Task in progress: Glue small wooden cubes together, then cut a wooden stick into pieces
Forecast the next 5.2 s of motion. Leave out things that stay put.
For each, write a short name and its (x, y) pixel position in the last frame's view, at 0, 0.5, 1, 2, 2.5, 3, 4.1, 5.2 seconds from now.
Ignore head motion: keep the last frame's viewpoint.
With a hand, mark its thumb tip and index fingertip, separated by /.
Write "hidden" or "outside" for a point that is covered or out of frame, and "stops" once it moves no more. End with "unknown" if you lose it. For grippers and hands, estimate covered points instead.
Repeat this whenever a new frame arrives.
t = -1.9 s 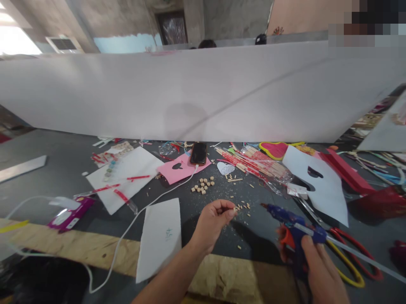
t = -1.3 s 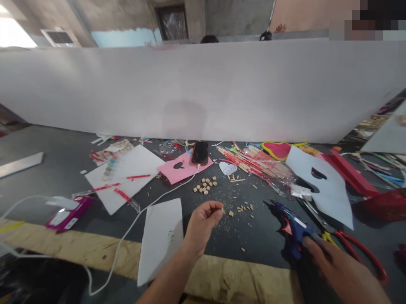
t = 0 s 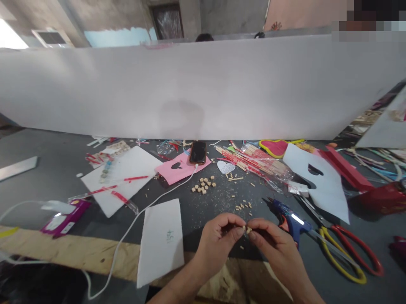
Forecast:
small glued wooden cube: (248, 230) (253, 235) (253, 237) (255, 242) (254, 242) (254, 239) (251, 240) (255, 240)
left hand: (243, 228)/(245, 227) (247, 232)/(254, 235) (248, 235)/(254, 235) (257, 241)/(258, 246) (255, 241)/(252, 244) (255, 237)/(251, 241) (255, 239)/(252, 241) (257, 242)/(257, 243)
right hand: (251, 231)/(247, 228) (255, 237)/(252, 232) (253, 240)/(252, 236) (257, 247)/(255, 241) (257, 246)/(255, 240) (255, 241)/(256, 231) (256, 245)/(251, 237) (259, 243)/(253, 235)

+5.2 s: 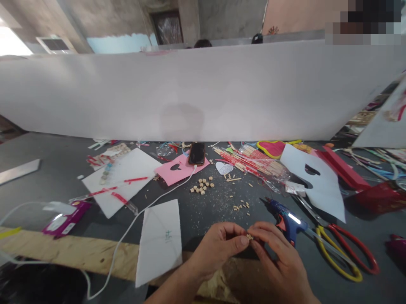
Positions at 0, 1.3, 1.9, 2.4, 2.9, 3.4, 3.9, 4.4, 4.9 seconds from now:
small glued wooden cube: (249, 237) (249, 240) (247, 241) (245, 244) (245, 244) (245, 246) (254, 232) (248, 234) (249, 234)
left hand: (251, 239)/(252, 240) (249, 235)/(248, 245) (245, 236)/(246, 243) (245, 242)/(243, 244) (246, 241)/(244, 245) (245, 240)/(243, 246) (237, 231)/(238, 231) (228, 209)/(233, 204) (232, 200)/(234, 199)
right hand: (254, 241)/(248, 233) (253, 243)/(247, 233) (251, 246)/(246, 236) (251, 249)/(243, 239) (251, 248)/(242, 239) (251, 248)/(241, 240) (257, 242)/(253, 232) (252, 234)/(245, 231) (267, 239)/(261, 228)

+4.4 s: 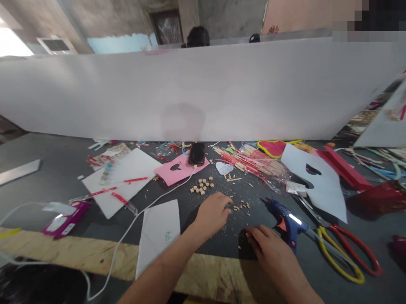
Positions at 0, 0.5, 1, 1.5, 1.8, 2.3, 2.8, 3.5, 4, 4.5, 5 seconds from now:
blue hot glue gun: (289, 220) (289, 220) (290, 222) (302, 217) (299, 226) (280, 236) (279, 237) (280, 237) (280, 239) (293, 228) (286, 216)
tiny wooden stick piece: hidden hidden hidden hidden (238, 209) (234, 213) (234, 216) (234, 217) (234, 217) (231, 214) (231, 220)
left hand: (229, 209)/(233, 205) (232, 200)/(234, 199) (230, 196)/(230, 195) (234, 200)/(236, 203) (236, 208)/(238, 208) (238, 215)/(234, 210) (237, 218)/(234, 215) (237, 219)/(235, 216) (236, 219)/(234, 216) (232, 215)/(230, 213) (231, 221)/(231, 218)
right hand: (253, 234)/(246, 231) (268, 240)/(262, 228) (289, 239)/(297, 240) (302, 229)/(301, 230) (300, 239)/(289, 232) (281, 246)/(273, 238) (281, 247)/(272, 244) (281, 248)/(273, 252) (282, 250)/(273, 251) (293, 230)/(286, 232) (298, 225)/(301, 234)

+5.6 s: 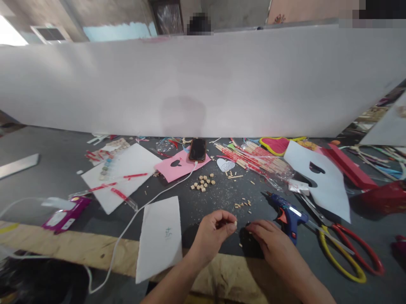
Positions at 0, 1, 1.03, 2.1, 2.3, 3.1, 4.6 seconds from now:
tiny wooden stick piece: (235, 223) (247, 234) (246, 234) hidden hidden hidden hidden
left hand: (236, 225)/(236, 222) (246, 235)/(248, 234) (246, 235)/(247, 234) (244, 237)/(248, 237) (243, 236)/(246, 236) (244, 239)/(250, 243) (250, 241)/(243, 224)
right hand: (257, 233)/(244, 231) (255, 238)/(247, 228) (255, 238)/(247, 229) (253, 241)/(254, 242) (251, 239)/(255, 243) (250, 243)/(258, 250) (253, 246)/(249, 241)

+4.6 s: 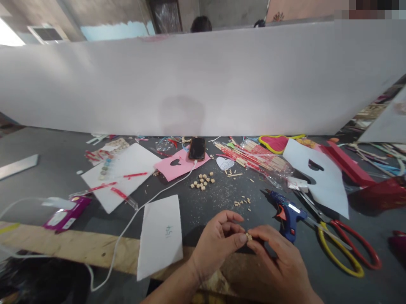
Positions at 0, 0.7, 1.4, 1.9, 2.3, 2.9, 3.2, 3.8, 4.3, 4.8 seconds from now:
small glued wooden cube: (249, 237) (249, 241) (249, 242) (249, 241) (249, 241) (249, 240) (248, 241) (249, 247) (246, 242) (246, 239)

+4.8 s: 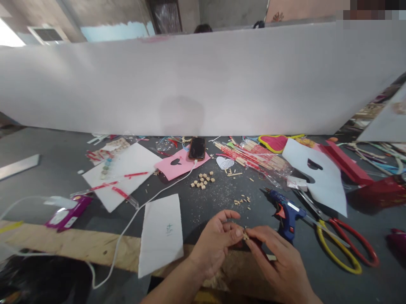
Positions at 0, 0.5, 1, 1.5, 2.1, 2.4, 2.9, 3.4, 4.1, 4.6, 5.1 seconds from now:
small glued wooden cube: (246, 236) (250, 227) (249, 228) (252, 229) (255, 230) (249, 226) (238, 219) (229, 213) (244, 223) (230, 212) (231, 221)
left hand: (245, 230)/(237, 216) (230, 219)/(233, 209) (234, 221)/(232, 200) (247, 234)/(241, 210) (249, 232)/(253, 215) (258, 236)/(258, 229) (243, 218)/(242, 217) (222, 212)/(229, 206) (243, 225)/(246, 219) (229, 213)/(233, 210) (228, 210)/(236, 205)
right hand: (251, 242)/(246, 234) (256, 228)/(252, 228) (257, 229)/(252, 224) (253, 228)/(249, 231) (276, 227)/(276, 237) (279, 233)/(274, 236) (304, 234)/(303, 236) (282, 234)/(278, 226) (252, 230)/(247, 209) (266, 229)/(262, 227) (285, 227)/(293, 223)

